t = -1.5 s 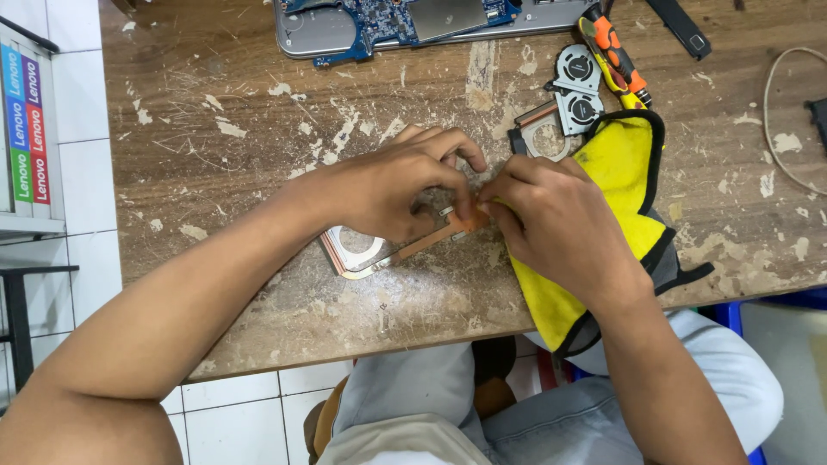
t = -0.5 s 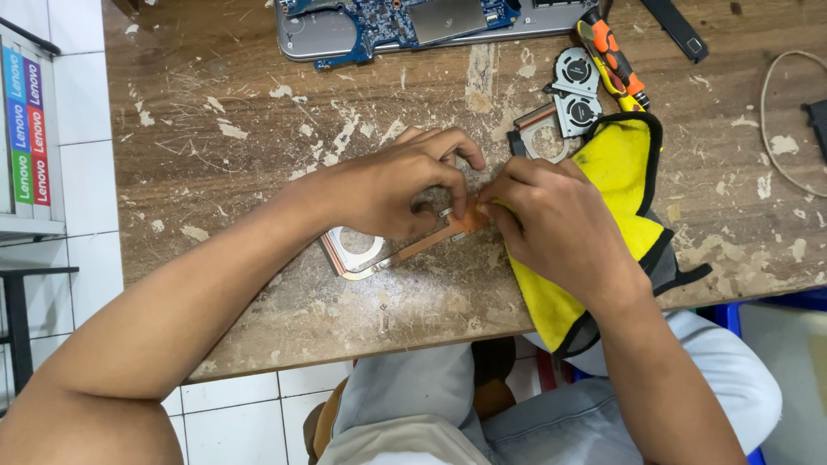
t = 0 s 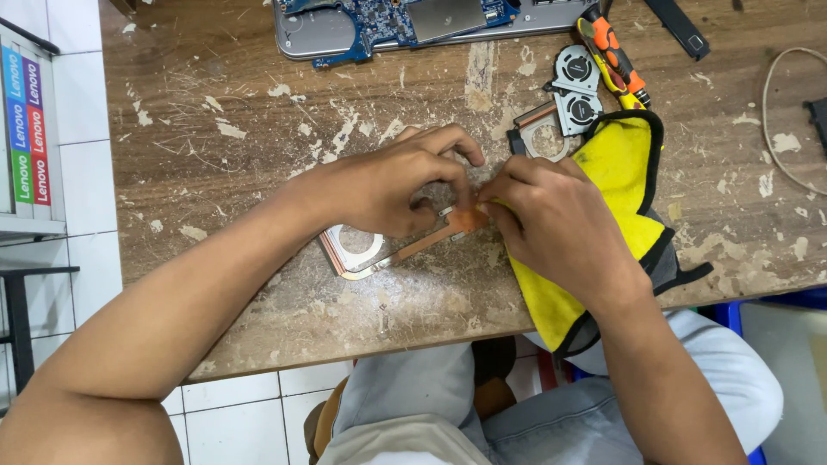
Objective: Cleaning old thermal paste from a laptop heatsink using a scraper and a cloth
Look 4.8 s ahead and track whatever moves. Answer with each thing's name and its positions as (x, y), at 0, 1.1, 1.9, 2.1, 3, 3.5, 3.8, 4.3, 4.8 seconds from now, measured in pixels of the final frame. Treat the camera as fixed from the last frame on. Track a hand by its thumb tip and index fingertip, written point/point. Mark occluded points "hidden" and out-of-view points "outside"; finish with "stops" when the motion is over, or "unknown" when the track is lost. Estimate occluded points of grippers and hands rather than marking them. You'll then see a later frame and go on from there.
yellow cloth with black trim: (618, 232) (617, 232) (617, 232) (617, 233) (600, 231) (599, 232) (594, 232) stops
left hand: (423, 216)/(458, 222) (423, 212)/(458, 219) (425, 212)/(444, 219) (425, 222)/(448, 211) (441, 223)/(479, 197) (440, 221)/(473, 208) (442, 218)/(473, 203) stops
right hand: (490, 205)/(486, 204) (489, 204)/(488, 203) (489, 205)/(487, 203) (489, 207)/(489, 202) (489, 217)/(466, 211) (483, 222)/(463, 216) (488, 223)/(459, 227) (476, 220)/(451, 214) (478, 222)/(465, 224)

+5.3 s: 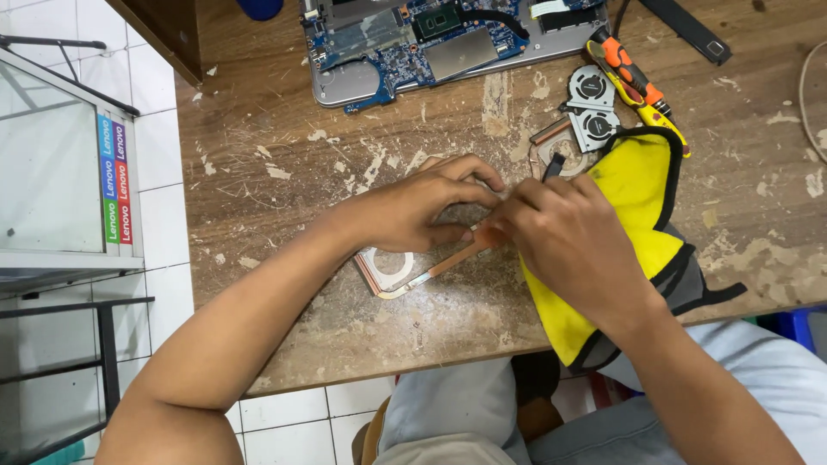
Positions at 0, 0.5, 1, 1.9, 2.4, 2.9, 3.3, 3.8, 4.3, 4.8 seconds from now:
yellow cloth with black trim: (631, 242) (617, 237) (612, 237) (617, 234) (611, 233) (615, 234) (635, 234) (627, 234) (627, 234) (646, 231)
left hand: (463, 242)/(501, 219) (465, 242)/(503, 209) (467, 243)/(504, 206) (470, 244)/(505, 201) (474, 245)/(507, 202) (471, 243)/(508, 199) (466, 241)/(515, 195) (474, 248)/(515, 198) stops
right hand: (501, 226)/(499, 224) (512, 240)/(490, 236) (509, 247)/(488, 247) (510, 235)/(491, 235) (500, 235)/(484, 233) (493, 243)/(487, 241) (533, 228)/(505, 227) (523, 250)/(487, 246) (522, 245)/(487, 239) (550, 219)/(527, 214)

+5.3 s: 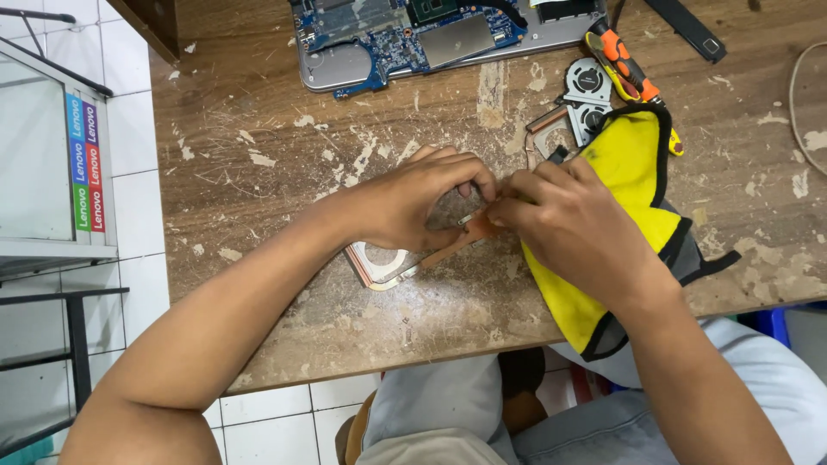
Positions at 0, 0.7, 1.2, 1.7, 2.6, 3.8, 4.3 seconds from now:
yellow cloth with black trim: (625, 223) (610, 224) (612, 225) (621, 227) (616, 227) (610, 228) (603, 227)
left hand: (455, 246)/(488, 208) (457, 248)/(491, 180) (461, 247)/(494, 180) (462, 248)/(495, 183) stops
right hand: (516, 223)/(495, 217) (503, 230)/(482, 227) (493, 223)/(479, 221) (495, 220)/(490, 217) (487, 220)/(483, 214) (489, 219)/(479, 217) (493, 227)/(476, 228)

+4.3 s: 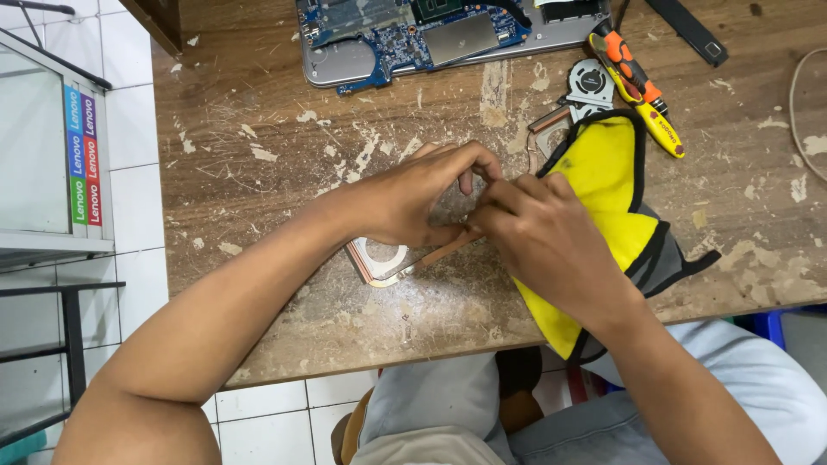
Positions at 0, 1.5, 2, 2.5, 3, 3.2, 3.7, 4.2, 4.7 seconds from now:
yellow cloth with black trim: (605, 229) (605, 233) (597, 235) (563, 240) (515, 239) (516, 240) (524, 239) (525, 242) (539, 238)
left hand: (461, 248)/(493, 187) (461, 245)/(491, 193) (469, 235)/(495, 200) (464, 225)/(497, 209) (459, 217)/(497, 185) (461, 217)/(499, 181) (478, 215)/(499, 186) (477, 219)/(498, 191) (466, 229)/(492, 191)
right hand: (495, 227)/(478, 227) (491, 239)/(477, 237) (480, 223)/(487, 229) (488, 237)/(483, 254) (430, 263)/(430, 267) (432, 267)/(419, 265) (442, 260)/(428, 260) (438, 266)/(428, 266) (453, 259)/(435, 260)

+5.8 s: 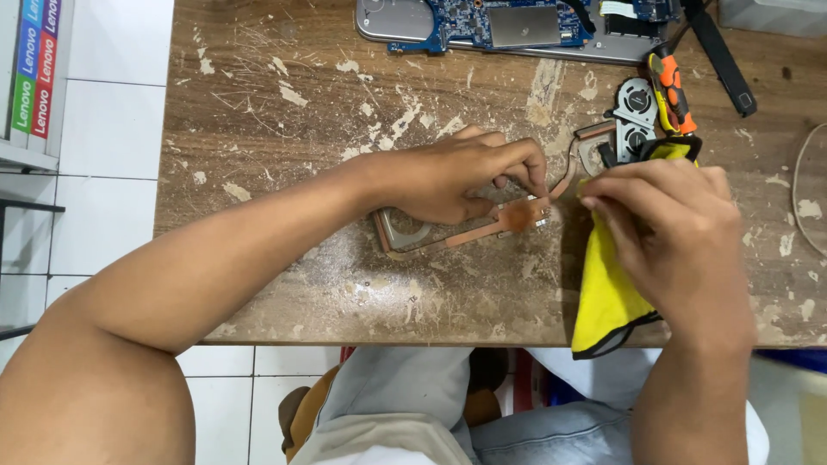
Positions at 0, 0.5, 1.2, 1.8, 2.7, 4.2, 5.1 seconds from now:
yellow cloth with black trim: (627, 252) (627, 257) (651, 257) (684, 270) (796, 233) stops
copper laptop heatsink: (518, 216) (509, 225) (506, 222) (498, 223) (469, 235) (476, 241) (450, 238)
small black brush: (607, 156) (607, 156) (607, 156) (607, 156) (607, 156) (639, 212) (593, 217)
yellow utility knife: (667, 114) (667, 114) (667, 114) (703, 134) hidden (758, 149) (758, 149)
left hand: (497, 217)/(535, 195) (501, 232)/(535, 191) (472, 216)/(530, 194) (486, 231)/(530, 205) (475, 277)/(488, 234) (529, 251)/(559, 184) (519, 223)/(537, 184)
right hand: (589, 197)/(590, 196) (513, 236)/(500, 236) (547, 227)/(534, 220) (667, 193)/(666, 181) (616, 132)/(647, 113) (591, 211)/(610, 215) (550, 208)/(561, 205)

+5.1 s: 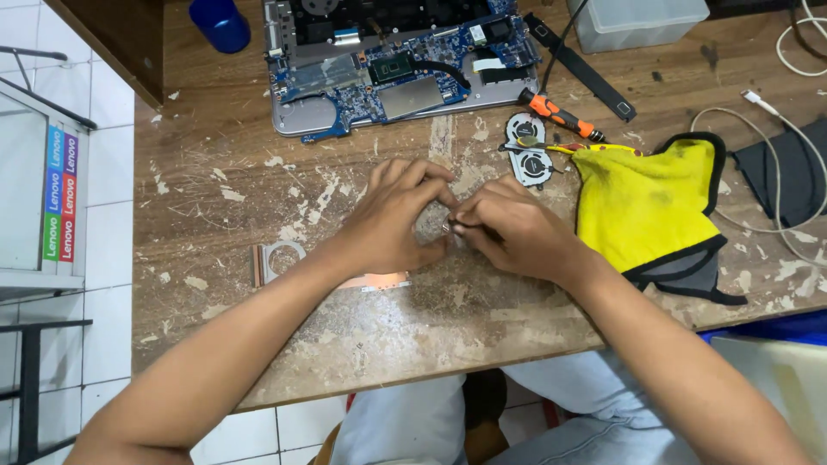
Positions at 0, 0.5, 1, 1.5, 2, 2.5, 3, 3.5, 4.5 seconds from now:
small black brush: (478, 232) (480, 227) (518, 229) (520, 230) (492, 228) (488, 239) (503, 248) (494, 241) (522, 229)
right hand: (458, 231)/(466, 226) (471, 221)/(475, 230) (492, 215)/(500, 213) (489, 214)/(496, 214) (476, 223)/(477, 224) (470, 234)/(475, 232) (481, 232)/(483, 232) (479, 233)/(482, 233) (494, 222)/(497, 222)

